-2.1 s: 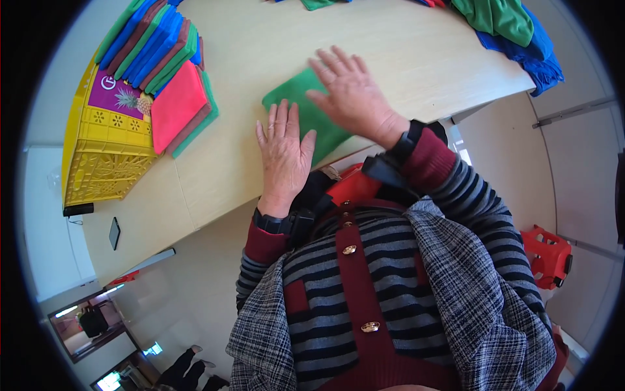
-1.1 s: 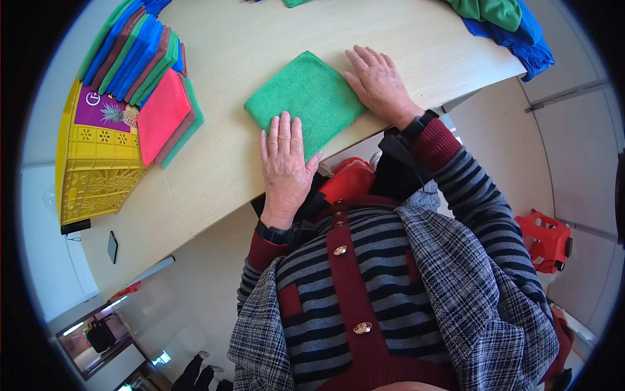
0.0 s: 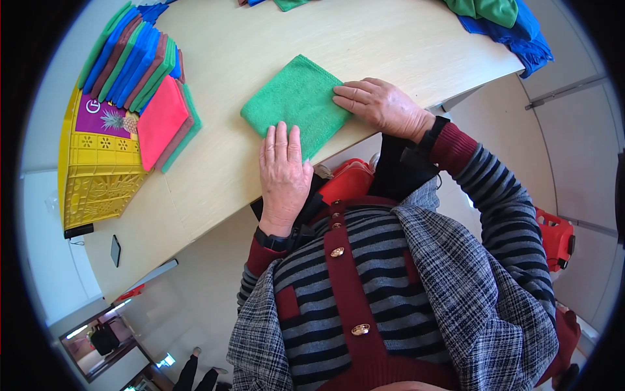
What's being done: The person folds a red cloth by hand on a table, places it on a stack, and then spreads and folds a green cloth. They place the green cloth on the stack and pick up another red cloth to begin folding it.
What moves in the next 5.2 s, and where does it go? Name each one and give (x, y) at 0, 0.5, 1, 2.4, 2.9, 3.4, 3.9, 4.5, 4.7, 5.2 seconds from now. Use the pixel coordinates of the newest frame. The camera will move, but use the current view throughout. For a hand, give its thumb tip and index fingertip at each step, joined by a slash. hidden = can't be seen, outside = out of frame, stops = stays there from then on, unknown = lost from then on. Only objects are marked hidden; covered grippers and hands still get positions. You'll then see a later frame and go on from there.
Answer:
folded green cloth: (298, 106) (298, 107) (300, 106) (293, 109) (283, 118) (283, 115) (286, 120) (292, 112) (291, 115) (289, 119)
left hand: (302, 161)/(293, 128) (308, 160)/(296, 129) (311, 160)/(289, 130) (289, 128)/(261, 117) (278, 137)/(251, 134) (298, 112)/(269, 96) (293, 111)/(263, 97) (287, 110)/(255, 100) (288, 102)/(255, 91) (288, 100)/(261, 90)
right hand: (356, 108)/(338, 95) (317, 121)/(303, 90) (275, 156)/(268, 117) (326, 101)/(318, 88) (296, 107)/(281, 88) (290, 118)/(277, 89) unknown

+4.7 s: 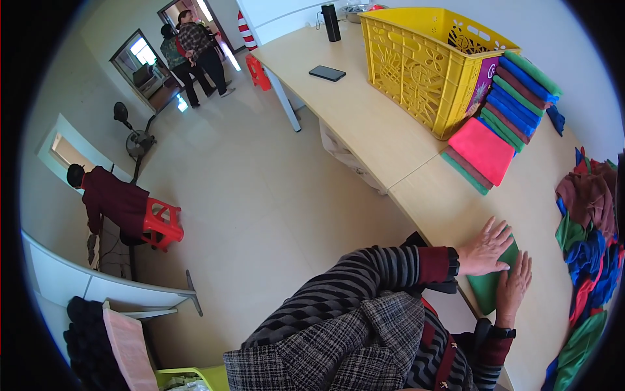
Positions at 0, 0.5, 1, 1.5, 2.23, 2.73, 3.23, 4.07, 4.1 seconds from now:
left hand: (504, 268)/(509, 238) (507, 269)/(509, 242) (505, 268)/(508, 238) (498, 270)/(504, 239) (491, 284)/(500, 251) (491, 276)/(503, 248) (488, 288)/(503, 261) (470, 290)/(491, 268) (466, 293)/(487, 275)
right hand: (507, 269)/(523, 254) (498, 264)/(516, 250) (505, 268)/(521, 256) (509, 272)/(525, 258) (505, 269)/(520, 257) (500, 286)/(518, 276) (486, 267)/(499, 247) (512, 272)/(523, 262) (512, 274)/(522, 264)

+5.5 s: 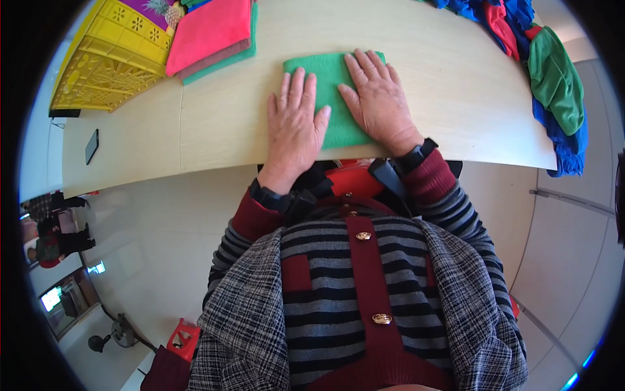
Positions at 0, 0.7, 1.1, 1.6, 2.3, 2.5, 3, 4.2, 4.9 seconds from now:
folded green cloth: (336, 100) (342, 100) (339, 97) (339, 96) (339, 97) (343, 96) (348, 108) (356, 109) (354, 108)
left hand: (327, 109)/(310, 75) (333, 110)/(315, 77) (334, 115)/(312, 79) (334, 95)/(312, 65) unknown
right hand: (341, 87)/(349, 55) (323, 112)/(324, 76) (348, 96)/(354, 62) (341, 89)/(350, 55) (351, 81)/(363, 52) (376, 74)/(391, 50) (353, 115)/(357, 91) (357, 109)/(381, 73) (357, 110)/(368, 77)

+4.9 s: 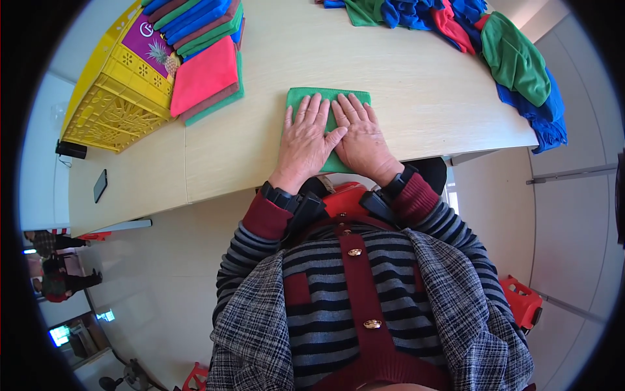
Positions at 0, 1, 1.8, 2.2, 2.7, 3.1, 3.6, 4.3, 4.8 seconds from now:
folded green cloth: (329, 129) (328, 122) (307, 147) (301, 142) (308, 133) (307, 137) (309, 135) (301, 138) (310, 136)
left hand: (344, 129)/(324, 99) (332, 136)/(307, 108) (283, 179)/(299, 185) (262, 137)/(260, 135) (286, 134)/(273, 111) (285, 136)/(271, 114) (283, 137)/(273, 114) (290, 152)/(274, 126) (291, 147)/(275, 124)
right hand: (332, 130)/(337, 100) (318, 139)/(317, 107) (316, 127)/(323, 97) (345, 164)/(344, 133) (278, 152)/(281, 115) (298, 139)/(302, 105) (333, 117)/(341, 87) (301, 140)/(291, 107) (331, 113)/(326, 89)

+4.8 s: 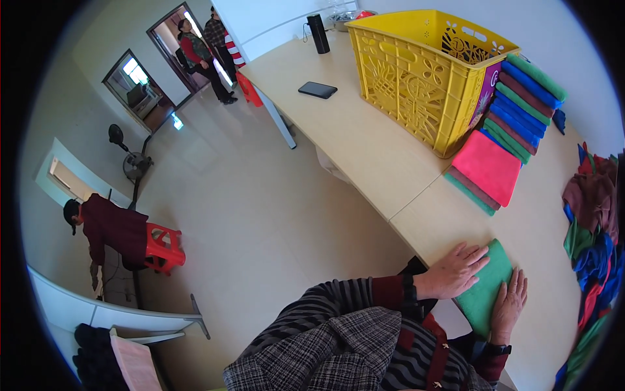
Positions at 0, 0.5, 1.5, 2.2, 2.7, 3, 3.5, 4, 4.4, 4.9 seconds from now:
folded green cloth: (484, 287) (484, 286) (484, 289) (490, 286) (490, 286) (491, 288) (492, 288) (494, 303) stops
left hand: (475, 282)/(486, 258) (482, 273)/(490, 253) (479, 277)/(490, 253) (476, 267)/(486, 245) (477, 275)/(487, 251) (459, 304)/(482, 283) (457, 320)/(476, 312) (483, 304)/(500, 277) (482, 304)/(499, 276) (474, 301)/(488, 276)
right hand: (504, 287)/(518, 270) (501, 287)/(518, 266) (498, 292)/(516, 278) (457, 297)/(485, 277) (473, 301)/(499, 284) (483, 306)/(508, 289) (499, 290)/(514, 275) (489, 292)/(509, 275) (500, 293)/(518, 278) (482, 291)/(498, 273)

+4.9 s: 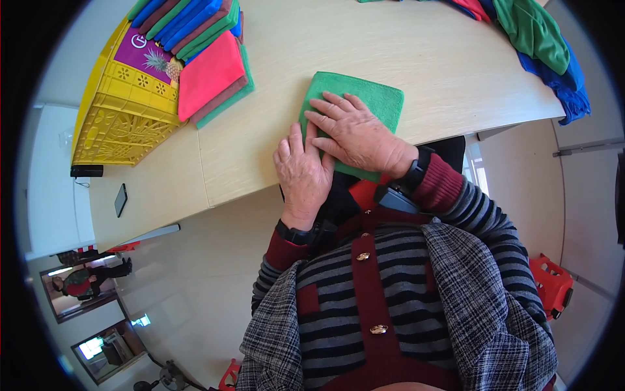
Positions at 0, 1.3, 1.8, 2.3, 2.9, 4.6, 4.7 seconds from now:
folded green cloth: (351, 122) (349, 119) (349, 121) (348, 122) (348, 121) (337, 123) (337, 123)
left hand: (334, 146)/(310, 121) (341, 125)/(315, 98) (352, 123)/(325, 90) (325, 124)/(297, 99) (353, 121)/(327, 89) (321, 134)/(296, 110) (320, 134)/(295, 110)
right hand: (321, 136)/(314, 106) (339, 116)/(338, 86) (345, 114)/(347, 80) (366, 97)/(372, 65) (345, 113)/(346, 79) (331, 114)/(327, 80) (332, 113)/(329, 78)

